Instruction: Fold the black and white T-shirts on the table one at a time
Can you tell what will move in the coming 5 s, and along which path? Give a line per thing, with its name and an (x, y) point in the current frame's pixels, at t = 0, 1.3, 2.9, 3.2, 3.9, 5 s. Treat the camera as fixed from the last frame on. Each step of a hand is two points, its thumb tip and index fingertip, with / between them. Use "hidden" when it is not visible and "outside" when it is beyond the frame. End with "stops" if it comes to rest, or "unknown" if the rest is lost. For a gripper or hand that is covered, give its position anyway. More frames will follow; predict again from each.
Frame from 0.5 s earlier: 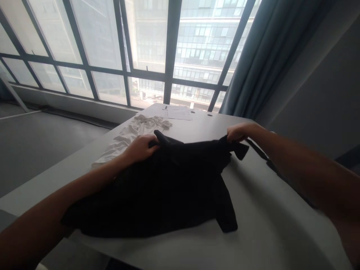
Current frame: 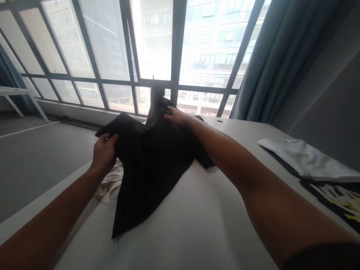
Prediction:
plain black T-shirt: (155, 161) (176, 162) (219, 265) stops
black T-shirt with white and yellow print: (337, 201) outside hidden (269, 180) (273, 192) (220, 145)
left hand: (119, 134)/(116, 133) (202, 166)/(196, 158) (235, 197)/(226, 165) (227, 161)/(218, 152) (213, 119)/(202, 129) unknown
right hand: (165, 125)/(168, 122) (325, 203)/(330, 204) outside/(331, 136) unknown

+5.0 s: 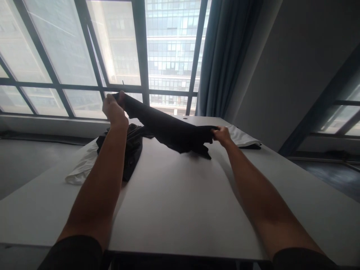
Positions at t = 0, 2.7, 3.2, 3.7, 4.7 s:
black T-shirt with white and yellow print: (172, 131) (115, 135) stops
white T-shirt: (243, 138) (187, 118) (169, 154) (161, 153) (167, 142)

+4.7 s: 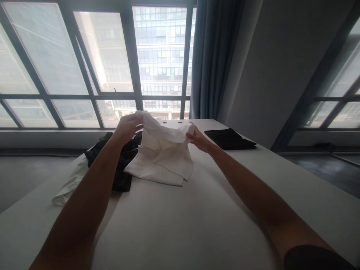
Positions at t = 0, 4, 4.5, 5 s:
white T-shirt: (163, 150) (115, 147) (117, 146) (109, 150)
black T-shirt with small red logo: (229, 139) (229, 138) (216, 143) (169, 163)
left hand: (146, 116)/(147, 117) (132, 155)/(125, 149) (136, 147)/(130, 141) (156, 158)/(154, 151)
right hand: (183, 135)/(183, 125) (213, 146)/(216, 141) (209, 125)/(207, 130) (180, 153)/(175, 147)

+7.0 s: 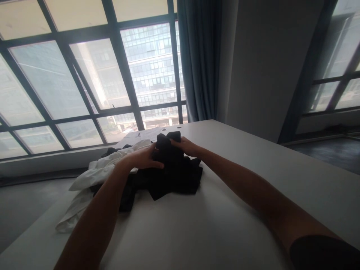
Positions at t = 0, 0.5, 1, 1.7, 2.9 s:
black T-shirt with small red logo: (172, 169) (166, 163) (164, 162) (173, 145) (165, 153)
left hand: (164, 162)/(164, 145) (138, 143)/(139, 148) (125, 140)/(126, 142) (145, 133)/(147, 132) (136, 150)/(137, 150)
right hand: (168, 142)/(167, 145) (175, 139)/(173, 135) (192, 136)/(190, 134) (191, 90)/(191, 88) (142, 134)/(144, 131)

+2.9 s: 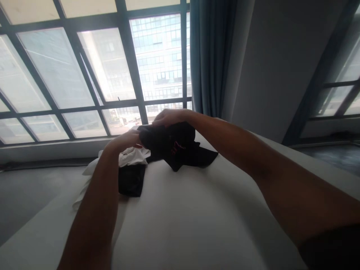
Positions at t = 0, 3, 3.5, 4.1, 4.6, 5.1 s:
plain black T-shirt: (131, 180) (131, 180) (131, 180) (131, 180) (124, 179) (117, 178)
black T-shirt with white and yellow print: hidden (162, 153) (175, 154) (208, 155) (210, 155) (208, 157)
white T-shirt: (130, 157) (137, 151) (137, 151) (145, 154) (138, 158) (125, 159)
black T-shirt with small red logo: (175, 146) (115, 146) (116, 147) (117, 148) (114, 148) (114, 148)
left hand: (149, 140)/(149, 141) (133, 155)/(123, 155) (130, 152)/(122, 153) (138, 160)/(131, 157) (173, 152)/(170, 149) (158, 143)/(154, 142)
right hand: (154, 126)/(156, 123) (184, 155)/(182, 156) (218, 147)/(216, 145) (212, 152)/(207, 147) (205, 152)/(204, 147) (205, 152)/(203, 147)

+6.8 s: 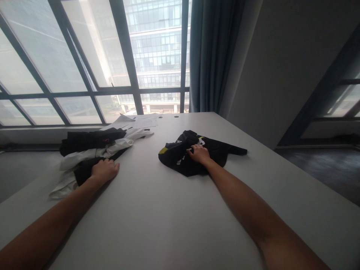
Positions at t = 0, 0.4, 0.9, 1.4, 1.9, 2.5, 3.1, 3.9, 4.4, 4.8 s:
plain black T-shirt: (89, 170) (84, 179) stops
black T-shirt with white and yellow print: (194, 154) (195, 155) (191, 159) (184, 158) (183, 159) (178, 159) (175, 162) (177, 165) (176, 173) (176, 174)
left hand: (118, 165)/(113, 166) (129, 165)/(128, 162) (167, 160)/(166, 153) (150, 151)/(143, 144) (180, 177)/(181, 173) unknown
right hand: (187, 151)/(191, 148) (187, 151)/(191, 148) (183, 158)/(188, 153) (191, 156)/(194, 150) (190, 157)/(193, 150) (200, 167)/(198, 156) (201, 183)/(199, 174) (209, 169)/(211, 162) (217, 176)/(218, 173) (198, 157)/(197, 151)

